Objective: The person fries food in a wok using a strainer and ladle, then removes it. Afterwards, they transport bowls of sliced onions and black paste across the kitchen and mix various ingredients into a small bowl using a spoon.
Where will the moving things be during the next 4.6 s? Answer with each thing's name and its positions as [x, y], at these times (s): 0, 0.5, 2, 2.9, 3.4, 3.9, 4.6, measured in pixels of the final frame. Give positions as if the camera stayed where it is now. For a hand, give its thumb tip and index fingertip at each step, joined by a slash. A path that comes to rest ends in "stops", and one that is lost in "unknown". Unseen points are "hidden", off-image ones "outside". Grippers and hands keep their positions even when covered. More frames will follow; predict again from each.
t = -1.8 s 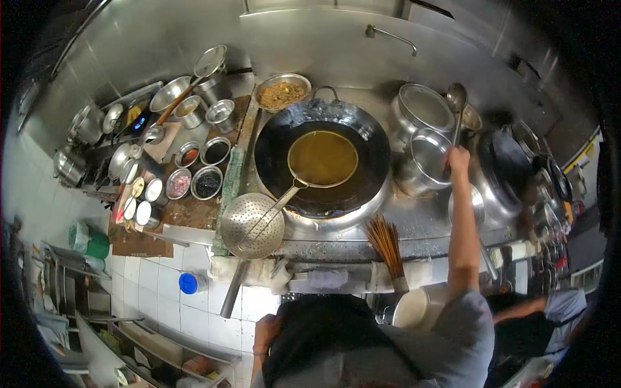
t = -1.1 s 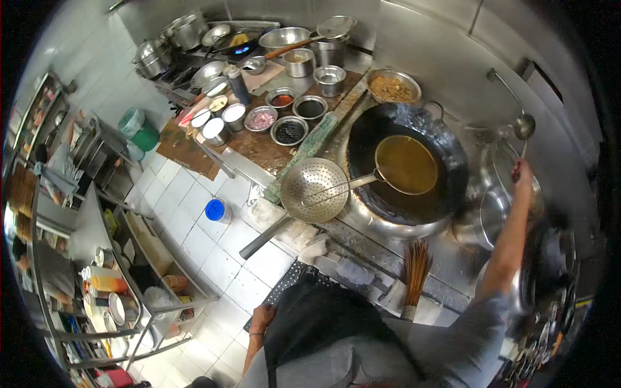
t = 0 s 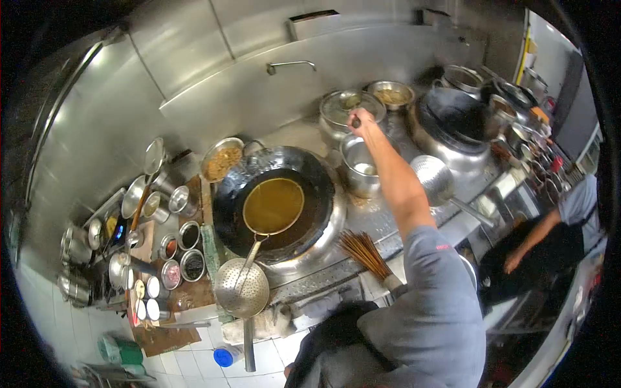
long steel ladle: [353, 107] [365, 102] [420, 180] [396, 256] [398, 268] [397, 266] [396, 263]
left hand: [296, 360]/[298, 364] [308, 367]/[307, 368] [260, 347]/[254, 345] [252, 349]/[249, 353] [266, 373]/[260, 375] outside outside
right hand: [352, 112]/[353, 111] [352, 119]/[353, 123] [413, 257]/[417, 260] [402, 312]/[409, 303] [408, 340]/[421, 329] [397, 346]/[404, 337] [318, 362]/[319, 357]

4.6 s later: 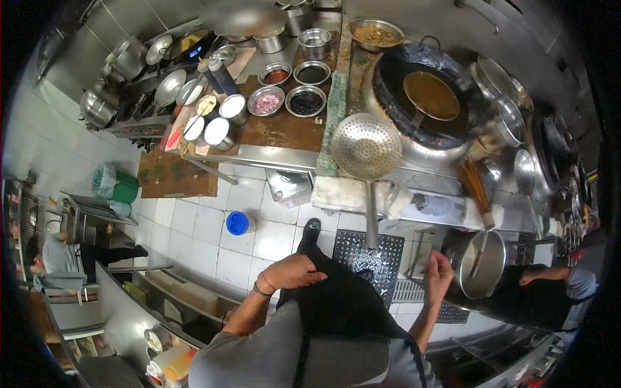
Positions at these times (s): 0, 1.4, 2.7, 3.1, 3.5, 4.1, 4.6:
steel bowl of black paste: [306, 102] [303, 108] [417, 269] [429, 330] [420, 382] outside outside
steel bowl of sliced onions: [266, 101] [266, 101] [266, 89] [354, 154] [464, 303] [492, 351] [501, 373]
left hand: [325, 278]/[309, 280] [248, 179]/[242, 189] [257, 105]/[257, 103] [334, 152]/[335, 146] [474, 292]/[473, 287] [501, 336]/[503, 332] [512, 362]/[514, 359]
right hand: [431, 257]/[430, 253] [310, 126]/[313, 120] [404, 291]/[412, 282] [411, 342]/[417, 336] [401, 385]/[407, 382] outside outside

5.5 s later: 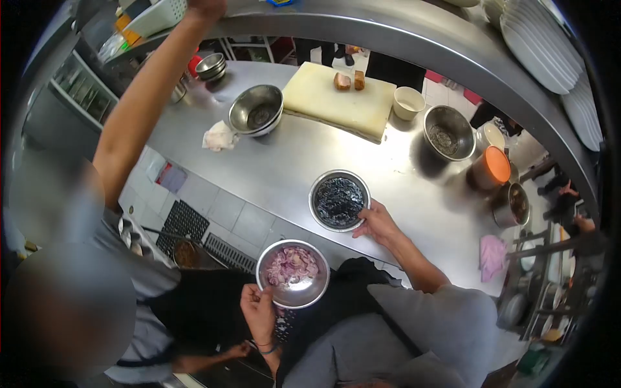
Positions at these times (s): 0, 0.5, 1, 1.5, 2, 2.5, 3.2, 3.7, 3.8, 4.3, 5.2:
steel bowl of black paste: [340, 201] [316, 191] [269, 162] [213, 162] [165, 162] [141, 173] [123, 179] [104, 216] [102, 230] [116, 262] [132, 330]
steel bowl of sliced onions: [293, 274] [255, 241] [172, 179] [116, 184] [87, 244] [90, 295] [95, 297] [96, 292] [104, 275] [123, 276] hidden
metal spoon: hidden hidden hidden hidden hidden hidden hidden hidden hidden [102, 300] [116, 316]
left hand: [269, 285]/[263, 292] [231, 249]/[228, 254] [153, 187]/[153, 192] [106, 194]/[107, 198] [84, 261]/[87, 265] [87, 304]/[87, 306] [94, 307]/[93, 307] [99, 297]/[101, 299] [107, 282]/[108, 283] [121, 266]/[121, 267] [141, 335]/[140, 337]
right hand: [359, 215]/[352, 202] [331, 201]/[328, 191] [281, 163]/[278, 157] [215, 166]/[218, 157] [171, 161]/[171, 158] [145, 167]/[146, 168] [124, 172]/[125, 173] [105, 206]/[105, 209] [101, 219]/[102, 224] [111, 248]/[111, 256] [119, 310]/[117, 312]

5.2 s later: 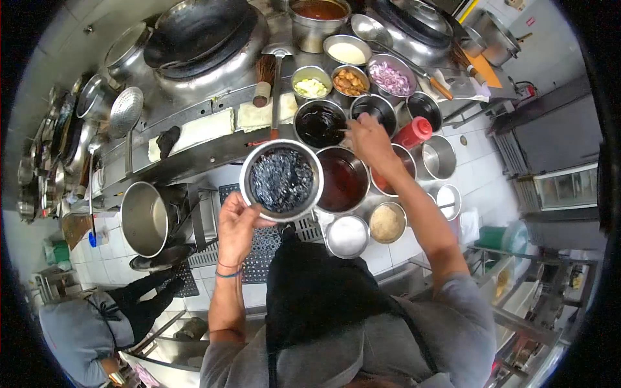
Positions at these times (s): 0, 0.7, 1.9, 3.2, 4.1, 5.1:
steel bowl of black paste: [281, 179] [281, 116] [313, 106] [316, 101] [317, 106] [303, 86]
metal spoon: [342, 130] [352, 98] [342, 106] [340, 91] [338, 120] [343, 119]
left hand: [258, 205]/[255, 204] [262, 132]/[259, 132] [293, 122]/[290, 113] [298, 117]/[290, 119] [293, 120]/[288, 98] [286, 107]/[285, 104]
right hand: [348, 139]/[349, 127] [380, 111]/[376, 107] [366, 114]/[357, 106] [366, 108]/[354, 98] [368, 132]/[355, 121] [373, 134]/[363, 124]

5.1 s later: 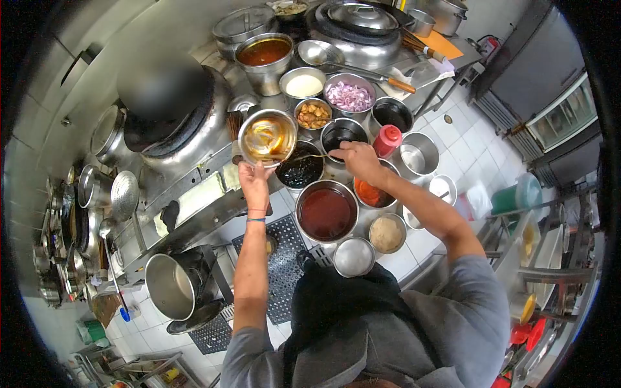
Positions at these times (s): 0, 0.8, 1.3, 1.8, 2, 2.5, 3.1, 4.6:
steel bowl of black paste: [268, 138] [246, 320] [224, 370] outside outside outside [147, 387] [55, 222]
left hand: [260, 162]/[258, 159] [255, 335]/[255, 334] [236, 382]/[238, 383] outside outside outside outside [56, 228]/[56, 227]
right hand: [345, 159]/[333, 154] [275, 245]/[296, 242] outside outside [179, 384]/[178, 383] [146, 349]/[147, 348] [134, 339]/[135, 337] [81, 296]/[80, 301]

